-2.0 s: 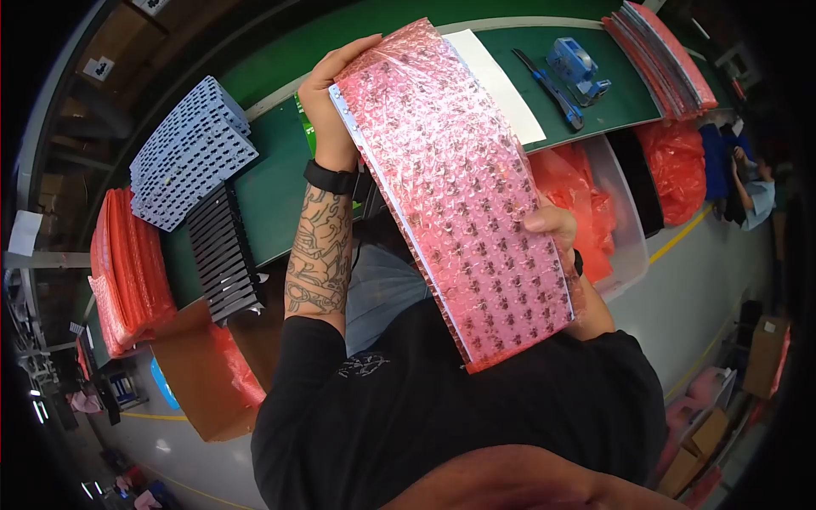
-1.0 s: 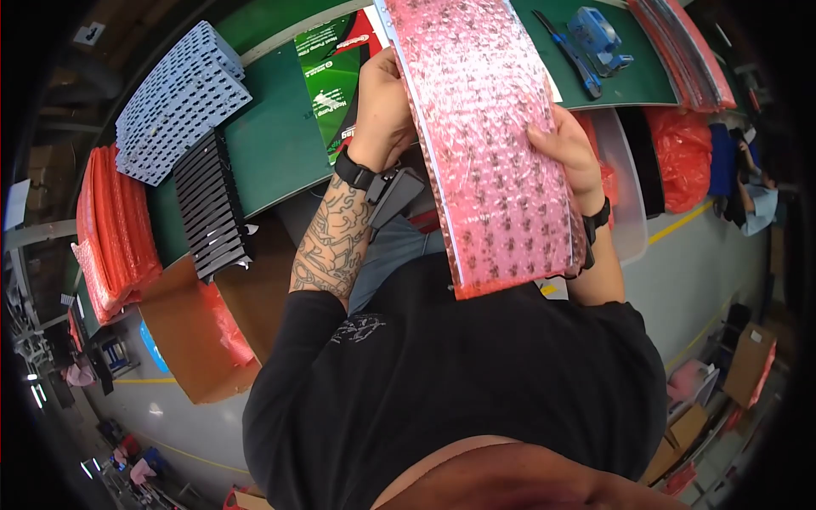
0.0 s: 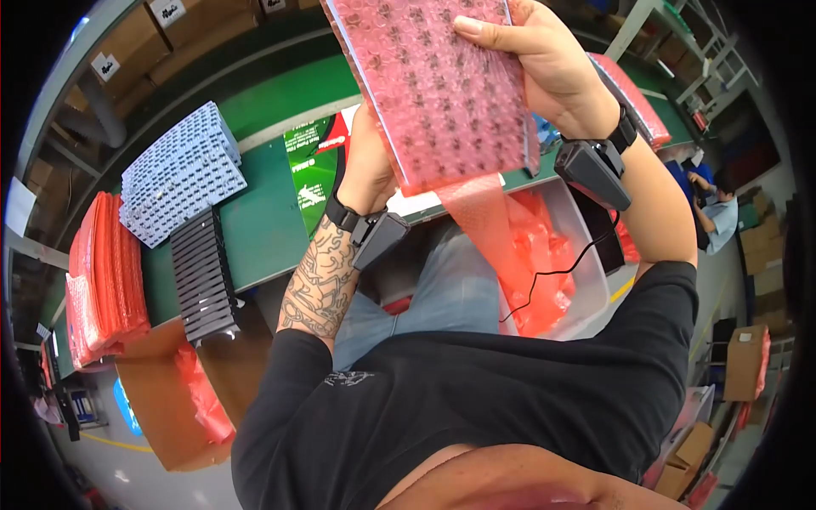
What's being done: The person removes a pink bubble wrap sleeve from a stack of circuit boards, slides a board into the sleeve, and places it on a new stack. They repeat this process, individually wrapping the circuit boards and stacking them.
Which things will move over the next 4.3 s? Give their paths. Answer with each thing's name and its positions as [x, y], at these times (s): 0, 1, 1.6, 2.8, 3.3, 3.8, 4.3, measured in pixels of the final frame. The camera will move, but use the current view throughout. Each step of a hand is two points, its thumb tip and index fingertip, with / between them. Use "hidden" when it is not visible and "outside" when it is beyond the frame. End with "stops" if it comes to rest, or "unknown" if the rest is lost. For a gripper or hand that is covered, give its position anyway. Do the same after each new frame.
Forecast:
circuit board bundle in pink bubble wrap: [427, 45] [423, 101] [455, 48] [471, 27] [448, 133] [482, 59] [334, 77]
left hand: [424, 105]/[422, 77] [422, 209]/[422, 197] [406, 220]/[406, 209] [387, 237]/[385, 226] [314, 111]/[302, 52] [332, 115]/[339, 93] [353, 132]/[356, 118]
right hand: [458, 16]/outside [444, 89]/[429, 79] [467, 49]/[446, 53] [495, 38]/[457, 39] [465, 77]/[409, 82] [523, 24]/[455, 14] [398, 132]/[385, 129]

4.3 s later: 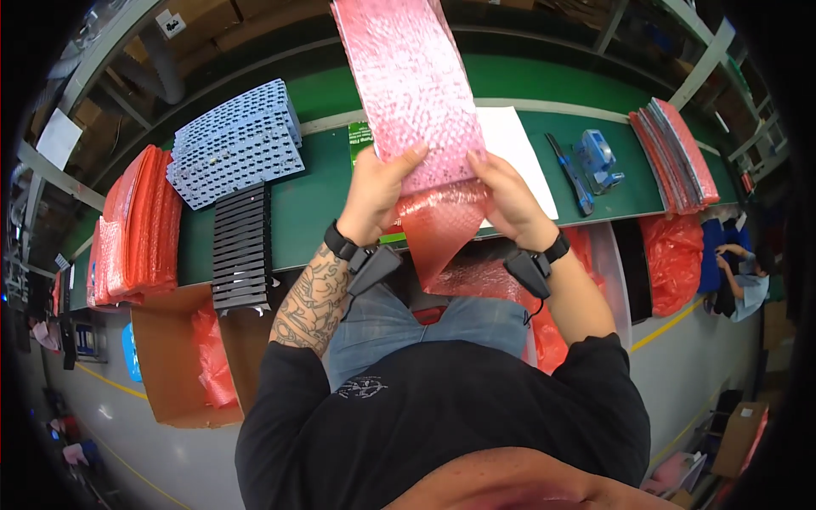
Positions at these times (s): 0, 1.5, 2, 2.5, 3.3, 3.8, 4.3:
circuit board bundle in pink bubble wrap: [411, 83] [450, 186] [463, 220] [455, 210] [437, 180] [426, 194] [417, 202]
light blue keyboard circuit board: [236, 150] [236, 150] [236, 150] [227, 157] [527, 117] [467, 183] [455, 187]
left hand: [423, 143]/[427, 129] [469, 264]/[470, 247] [470, 267]/[472, 251] [459, 248]/[464, 236] [434, 251]/[444, 237] [421, 254]/[442, 246] [422, 252]/[442, 242]
right hand: [467, 151]/[452, 145] [513, 235]/[520, 217] [248, 139]/[239, 127] [247, 152]/[238, 139] [562, 151]/[564, 133] [486, 201]/[503, 173] [473, 211]/[489, 174]

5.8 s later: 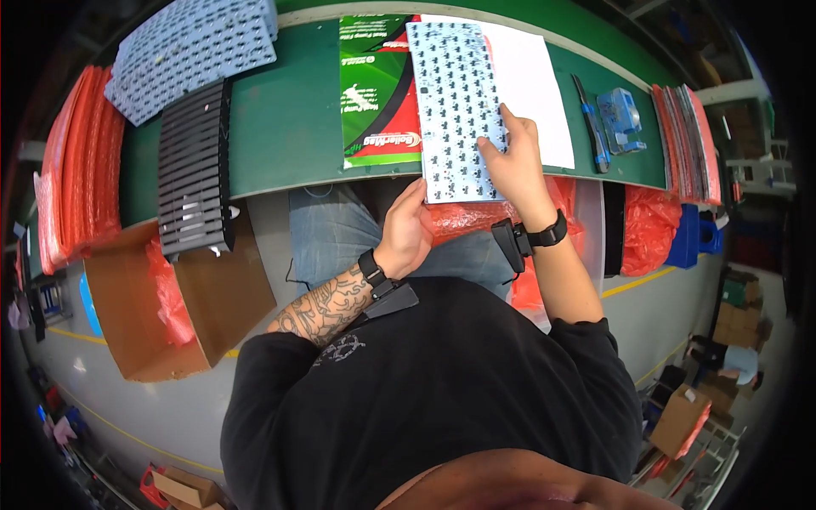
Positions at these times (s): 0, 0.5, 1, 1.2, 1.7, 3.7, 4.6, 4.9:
circuit board bundle in pink bubble wrap: [490, 76] [493, 78] [488, 86] [491, 83] [498, 120] [557, 128] [545, 120] [547, 118]
light blue keyboard circuit board: [458, 111] [454, 107] [453, 104] [453, 108] [455, 112] [509, 129] [499, 125] [500, 124]
left hand: [422, 180]/[448, 173] [416, 179]/[446, 174] [407, 175]/[437, 170] [404, 178]/[434, 173] [439, 198]/[445, 183] [491, 231]/[509, 219] [488, 220]/[514, 213] [490, 219]/[512, 211]
right hand: [489, 141]/[510, 107] [484, 153]/[502, 121] [475, 161]/[485, 131] [493, 147]/[502, 115] [434, 37]/[442, 27] [474, 43]/[477, 20] [469, 40]/[479, 32] [470, 36]/[484, 29]

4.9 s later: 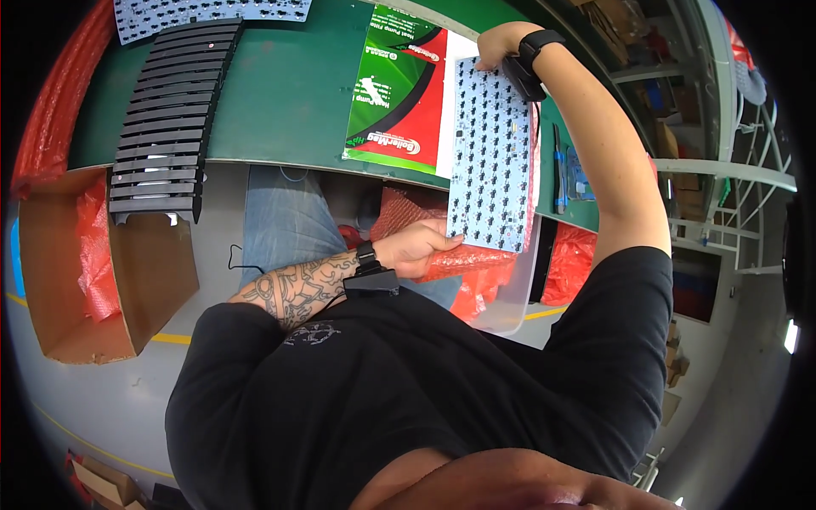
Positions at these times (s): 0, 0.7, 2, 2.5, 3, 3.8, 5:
circuit board bundle in pink bubble wrap: [532, 159] [553, 147] [488, 111] [498, 94] [588, 174] [579, 162] [547, 158]
light blue keyboard circuit board: [491, 154] [517, 123] [539, 114] [545, 103] [570, 130] [555, 133] [599, 111]
left hand: [461, 238]/[479, 233] [447, 204]/[449, 191] [432, 164]/[445, 169] [425, 163]/[437, 167] [447, 230]/[467, 170] [446, 269]/[496, 198] [487, 158]/[499, 149]
right hand: [483, 66]/[496, 63] [579, 57]/[582, 43] [624, 32]/[625, 24] [639, 50]/[641, 39] [681, 33]/[671, 22] [647, 23]/outside [628, 115]/[633, 105]

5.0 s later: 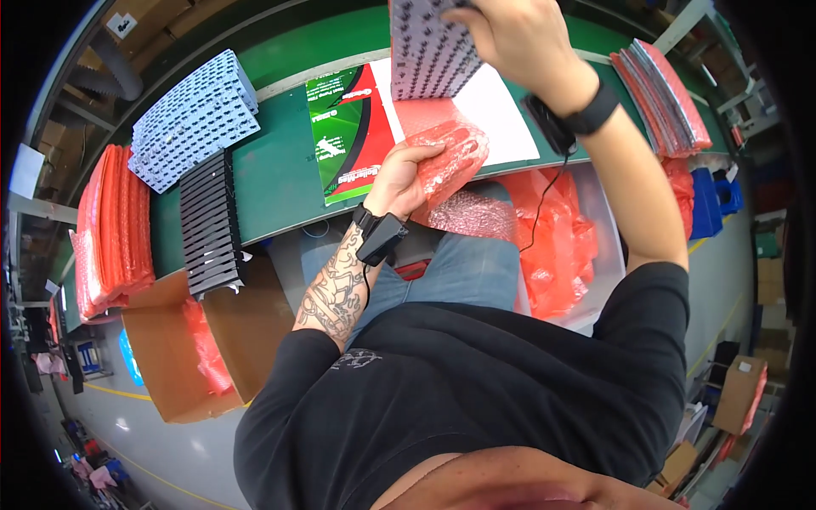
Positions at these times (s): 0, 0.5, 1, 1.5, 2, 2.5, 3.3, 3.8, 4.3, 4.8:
circuit board bundle in pink bubble wrap: [427, 112] [446, 140] [438, 145] [444, 163] [434, 139] [417, 123] [411, 103] [426, 144] [418, 128] [397, 140]
light blue keyboard circuit board: [195, 127] [195, 127] [195, 127] [195, 127] [195, 127] [195, 127] [195, 127] [186, 136] [460, 52] [438, 123]
left hand: [438, 143]/[453, 129] [449, 181]/[468, 165] [453, 182]/[471, 167] [453, 219]/[470, 203] [445, 220]/[460, 199] [425, 194]/[444, 191] [437, 189]/[457, 197] [435, 188]/[455, 190] [405, 189]/[442, 187] [402, 193]/[432, 187]
right hand: [459, 15]/[456, 2] [489, 183]/[467, 154] [476, 198]/[456, 163] [462, 238]/[447, 204] [451, 223]/[444, 185] [444, 215]/[430, 181] [204, 120]/[196, 101] [201, 110]/[201, 105] [491, 77]/[481, 63] [464, 130]/[461, 114]

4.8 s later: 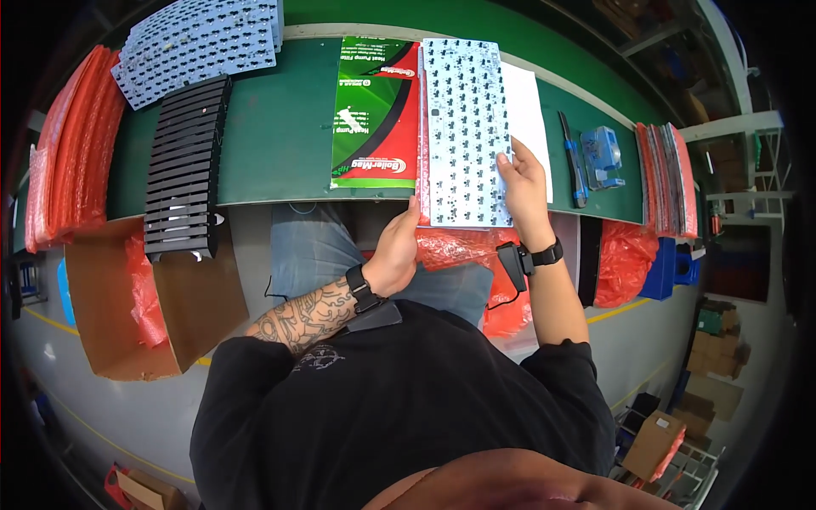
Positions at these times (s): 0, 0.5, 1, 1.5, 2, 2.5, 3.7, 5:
circuit board bundle in pink bubble wrap: [425, 138] [423, 143] [423, 149] [421, 149] [424, 140] [423, 143] [435, 143] [612, 168]
light blue keyboard circuit board: [468, 133] [462, 135] [461, 139] [458, 140] [460, 137] [460, 138] [467, 139] [628, 215]
left hand: [414, 197]/[443, 198] [419, 197]/[449, 199] [419, 197]/[450, 197] [418, 196]/[449, 196] [441, 207]/[452, 201] [443, 209]/[452, 200] [448, 219]/[451, 208] [457, 239]/[456, 212]
right hand: [498, 154]/[497, 134] [482, 160]/[501, 139] [482, 163]/[502, 141] [492, 142]/[500, 122] [439, 62]/[439, 44] [429, 59]/[455, 49] [459, 68]/[458, 54] [705, 164]/[719, 108]

